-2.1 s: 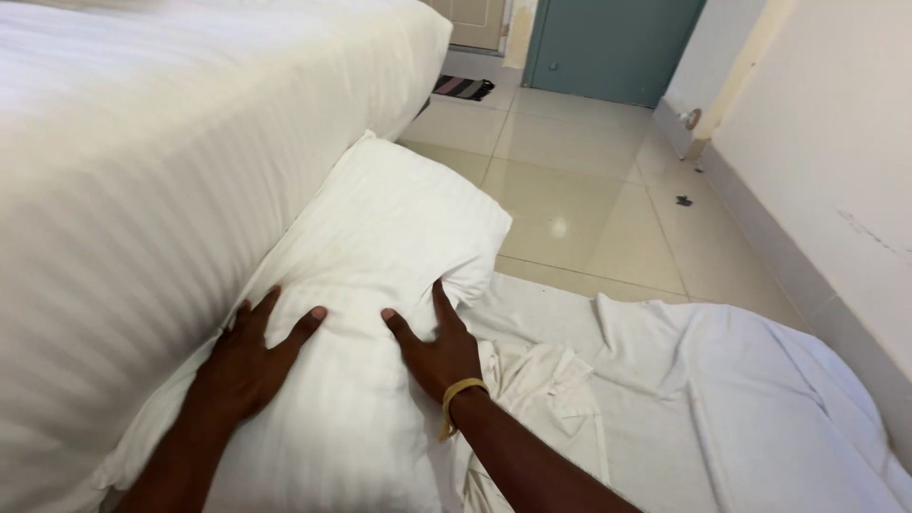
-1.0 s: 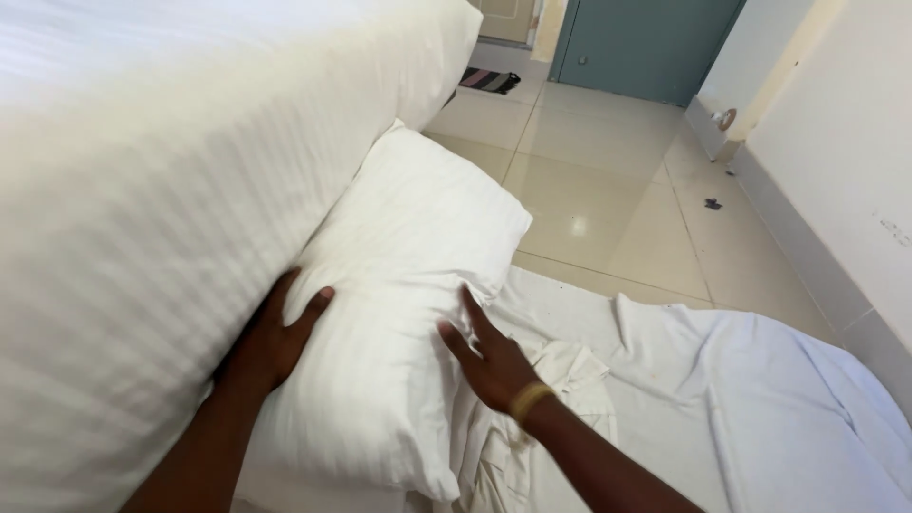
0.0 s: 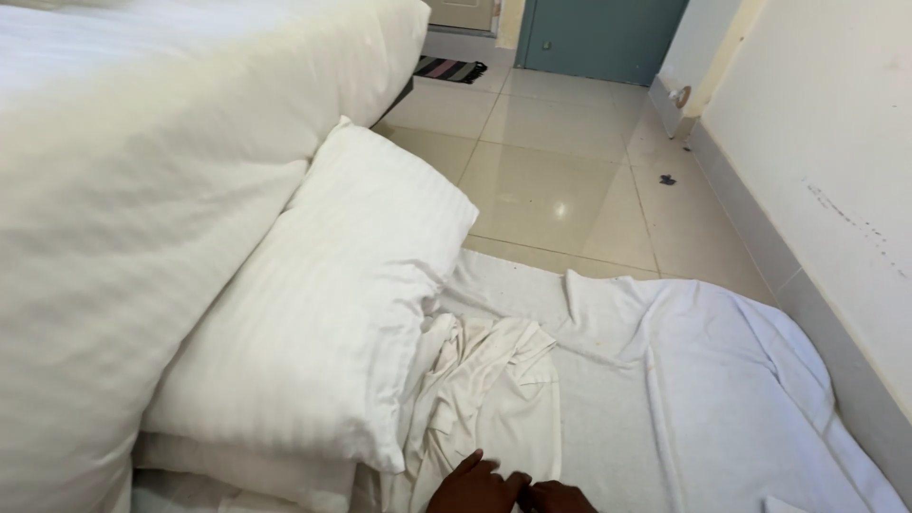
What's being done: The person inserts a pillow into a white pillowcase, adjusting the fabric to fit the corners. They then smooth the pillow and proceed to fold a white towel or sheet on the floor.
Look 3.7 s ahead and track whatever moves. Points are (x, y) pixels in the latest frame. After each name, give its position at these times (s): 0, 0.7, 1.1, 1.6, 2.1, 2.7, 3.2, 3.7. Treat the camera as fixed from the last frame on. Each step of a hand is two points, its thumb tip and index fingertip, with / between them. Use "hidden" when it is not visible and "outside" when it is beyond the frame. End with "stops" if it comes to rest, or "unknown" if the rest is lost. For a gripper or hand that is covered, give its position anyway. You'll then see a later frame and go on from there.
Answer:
off-white pillowcase: (487, 413) (505, 411) (532, 419) (565, 427) (605, 407) (652, 437) (655, 441) (647, 440)
left hand: (516, 489)/(521, 475) (538, 474)/(550, 450) (519, 443)/(512, 379) (518, 492)/(527, 452) (512, 454)/(498, 385) (527, 433)/(503, 383) (568, 437)/(533, 403) (549, 467)/(573, 439)

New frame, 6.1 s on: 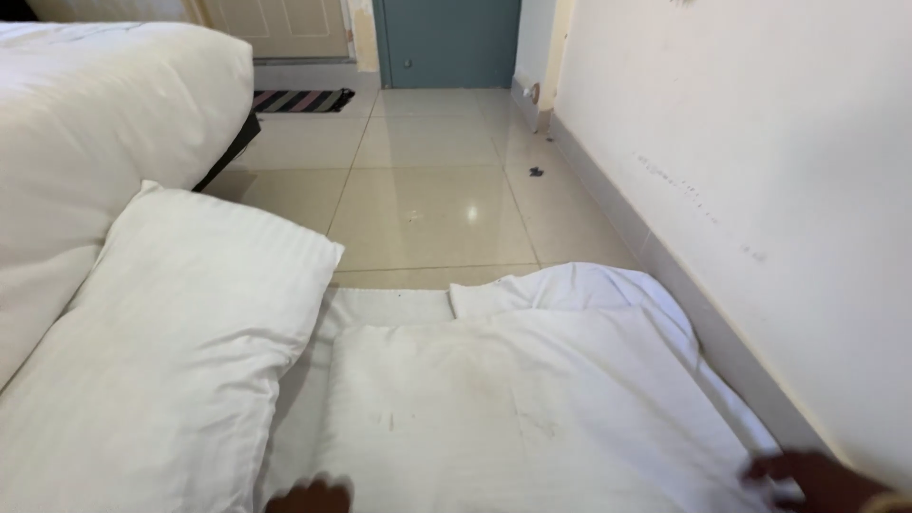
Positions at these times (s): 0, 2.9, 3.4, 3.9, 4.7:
off-white pillowcase: (520, 425) (493, 395) (495, 390) (479, 391) (484, 388)
right hand: (766, 476)/(747, 450) (529, 456)/(520, 402) (528, 439)/(520, 406) (536, 443)/(529, 416) (529, 428)/(532, 399)

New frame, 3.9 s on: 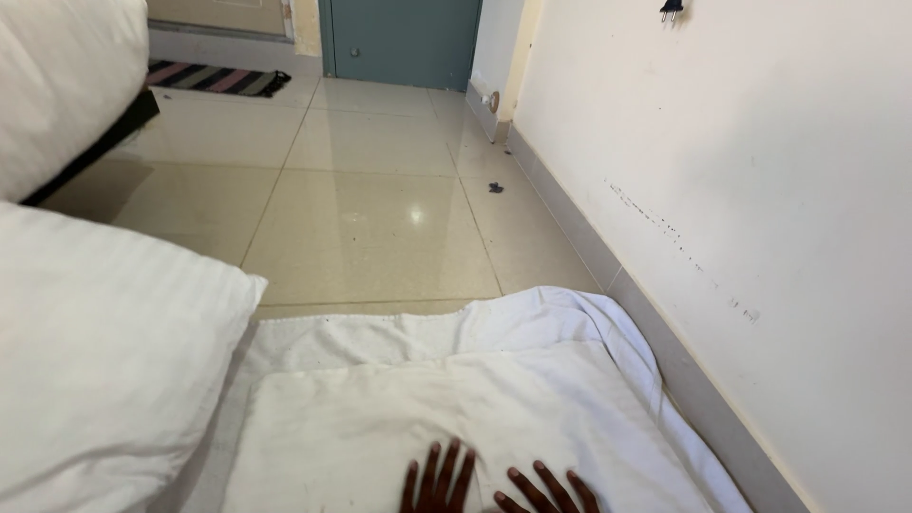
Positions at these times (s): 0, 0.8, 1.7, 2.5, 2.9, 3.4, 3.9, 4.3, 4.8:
off-white pillowcase: (449, 456) (456, 454) (456, 457) (454, 463) (454, 471) (458, 468) (458, 468) (440, 457) (450, 437)
left hand: (485, 487)/(464, 438) (417, 497)/(381, 446) (414, 492)/(377, 440) (416, 487)/(377, 431) (415, 488)/(377, 434) (420, 498)/(402, 452) (423, 497)/(399, 453) (426, 508)/(385, 452) (392, 417)/(370, 373)
right hand: outside/(509, 487) (512, 507)/(514, 466) (510, 447)/(511, 403) (486, 452)/(487, 408) (462, 442)/(461, 400) (434, 499)/(421, 450) (457, 486)/(443, 437) (480, 453)/(484, 403) (514, 416)/(511, 378)

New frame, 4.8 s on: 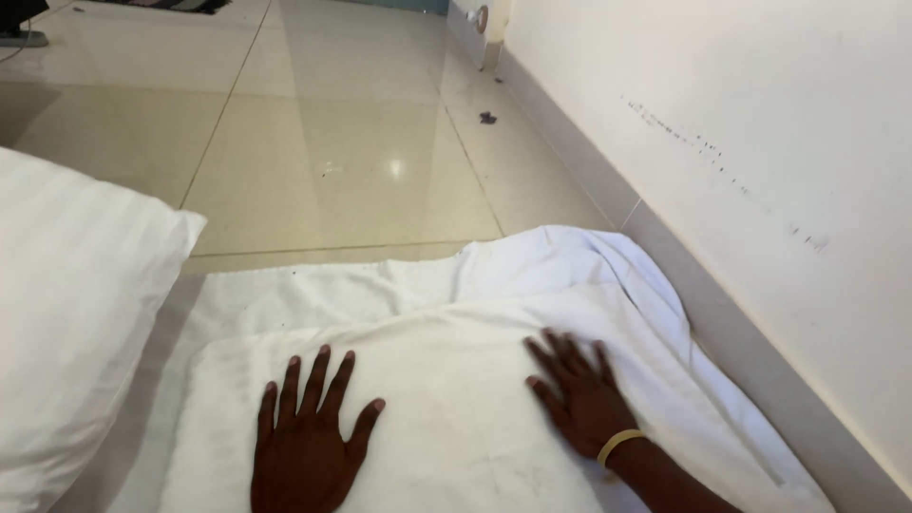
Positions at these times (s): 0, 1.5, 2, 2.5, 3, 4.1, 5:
off-white pillowcase: (456, 420) (466, 426) (468, 424) (464, 418) (470, 416) (479, 425) (487, 442)
left hand: (383, 402)/(352, 348) (379, 410)/(348, 354) (379, 402)/(348, 348) (377, 402)/(345, 348) (378, 402)/(344, 347) (430, 421)/(400, 372) outside/(268, 487)
right hand: (531, 390)/(525, 344) (645, 324)/(667, 315) (591, 344)/(611, 308) (505, 377)/(512, 324) (439, 380)/(438, 337) (470, 418)/(478, 355) (467, 420)/(476, 358)

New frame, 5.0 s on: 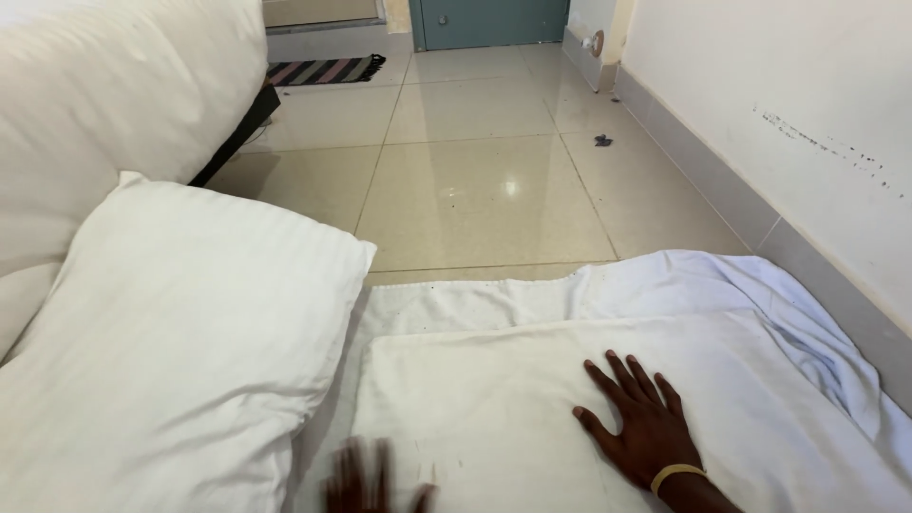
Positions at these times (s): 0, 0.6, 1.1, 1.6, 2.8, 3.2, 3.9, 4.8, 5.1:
off-white pillowcase: (598, 435) (587, 431) (581, 445) (589, 442) (571, 437) (570, 446) (578, 450) (598, 464) (581, 449)
left hand: (452, 493)/(414, 443) (439, 486)/(394, 446) (508, 503)/(469, 435) (513, 500)/(475, 435) (508, 500)/(473, 431) (506, 504)/(470, 435) (503, 493)/(469, 425) unknown
right hand: (579, 411)/(588, 358) (575, 410)/(584, 357) (567, 495)/(557, 440) outside/(582, 480) (682, 472)/(698, 417) outside/(574, 464) outside/(521, 486) outside outside/(648, 448)

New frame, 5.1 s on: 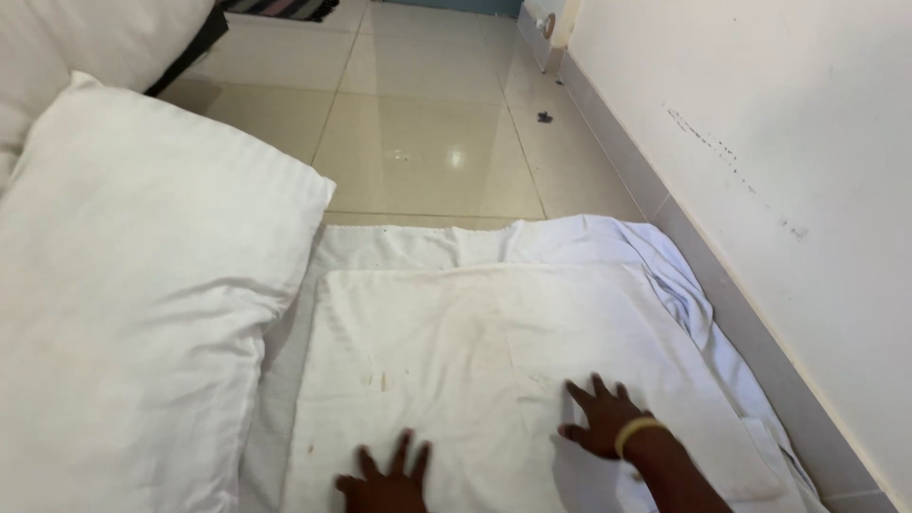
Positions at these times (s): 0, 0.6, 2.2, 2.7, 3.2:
off-white pillowcase: (513, 382) (518, 391) (503, 403) (504, 384) (529, 384)
left hand: outside/(432, 464) (361, 485)/(387, 456) outside/(396, 435) unknown
right hand: (558, 429)/(566, 383) (517, 469)/(511, 408) (509, 442)/(525, 389) (479, 493)/(475, 428) (489, 464)/(500, 400)

